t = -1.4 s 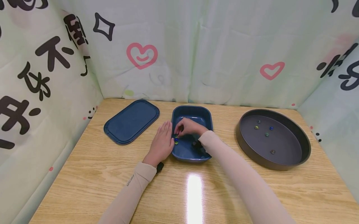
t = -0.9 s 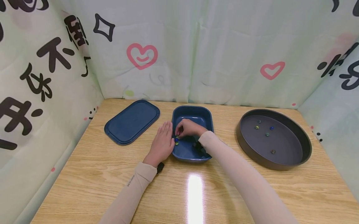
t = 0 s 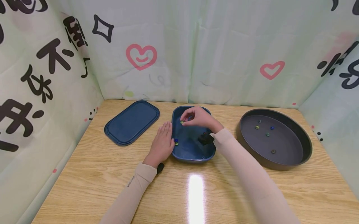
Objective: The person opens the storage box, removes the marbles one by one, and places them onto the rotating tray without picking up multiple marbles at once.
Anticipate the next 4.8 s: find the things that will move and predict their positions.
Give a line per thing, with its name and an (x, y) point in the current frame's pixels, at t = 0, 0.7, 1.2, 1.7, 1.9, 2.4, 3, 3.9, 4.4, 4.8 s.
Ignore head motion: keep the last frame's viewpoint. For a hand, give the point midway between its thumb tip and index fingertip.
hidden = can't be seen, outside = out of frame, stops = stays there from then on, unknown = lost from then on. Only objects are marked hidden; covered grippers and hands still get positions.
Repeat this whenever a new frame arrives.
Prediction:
yellow-green glass marble: (182, 123) (212, 113) (251, 116) (272, 125) (275, 129) (279, 134) stops
right hand: (187, 123) (216, 114) (255, 116) (274, 125) (277, 129) (281, 134) (283, 131) (239, 112) (201, 118) (184, 126)

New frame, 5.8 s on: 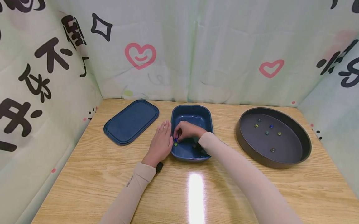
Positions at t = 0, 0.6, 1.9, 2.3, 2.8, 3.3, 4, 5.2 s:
blue glass marble: (176, 140) (178, 131) (224, 108) (245, 107) (268, 116) (278, 123) (279, 127) (271, 137)
right hand: (180, 139) (183, 132) (227, 110) (248, 108) (271, 117) (279, 124) (283, 127) (275, 114)

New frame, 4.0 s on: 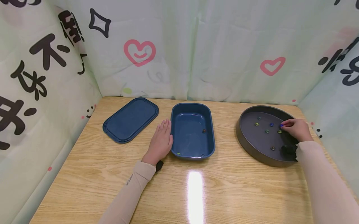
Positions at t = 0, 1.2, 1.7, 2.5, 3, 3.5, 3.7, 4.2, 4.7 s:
blue glass marble: (281, 126) (276, 136) stops
right hand: (284, 125) (276, 112) (250, 108) (199, 118) (185, 133) (184, 135) (185, 141) (186, 150) (184, 153)

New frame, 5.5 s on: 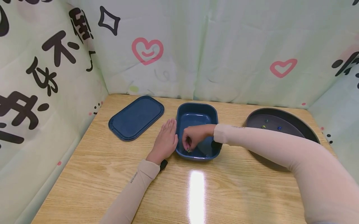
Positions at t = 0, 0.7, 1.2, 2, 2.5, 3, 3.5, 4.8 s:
yellow-green glass marble: (187, 150) (194, 137) (216, 116) (261, 113) (255, 124) (252, 128) stops
right hand: (193, 150) (198, 137) (221, 117) (264, 114) (258, 125) (256, 128) (257, 128) (293, 124)

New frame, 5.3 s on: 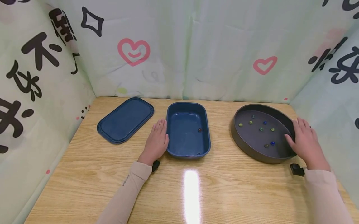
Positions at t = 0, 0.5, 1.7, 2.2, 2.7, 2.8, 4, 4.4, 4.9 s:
dark red glass marble: (199, 130) (199, 130) (199, 130) (199, 130) (199, 130) (199, 130) (199, 131) (200, 124) (218, 115)
right hand: (292, 126) (293, 132) (295, 133) unknown

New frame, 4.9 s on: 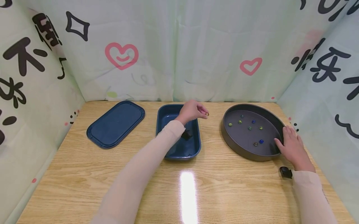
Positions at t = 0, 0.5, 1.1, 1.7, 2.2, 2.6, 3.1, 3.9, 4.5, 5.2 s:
dark red glass marble: (208, 115) (234, 116) (249, 120) (254, 122) hidden hidden hidden hidden (244, 134) (243, 134)
left hand: (212, 115) (237, 116) (253, 120) (257, 123) (250, 129) (251, 129) (254, 128) (248, 131) (247, 130) (249, 117)

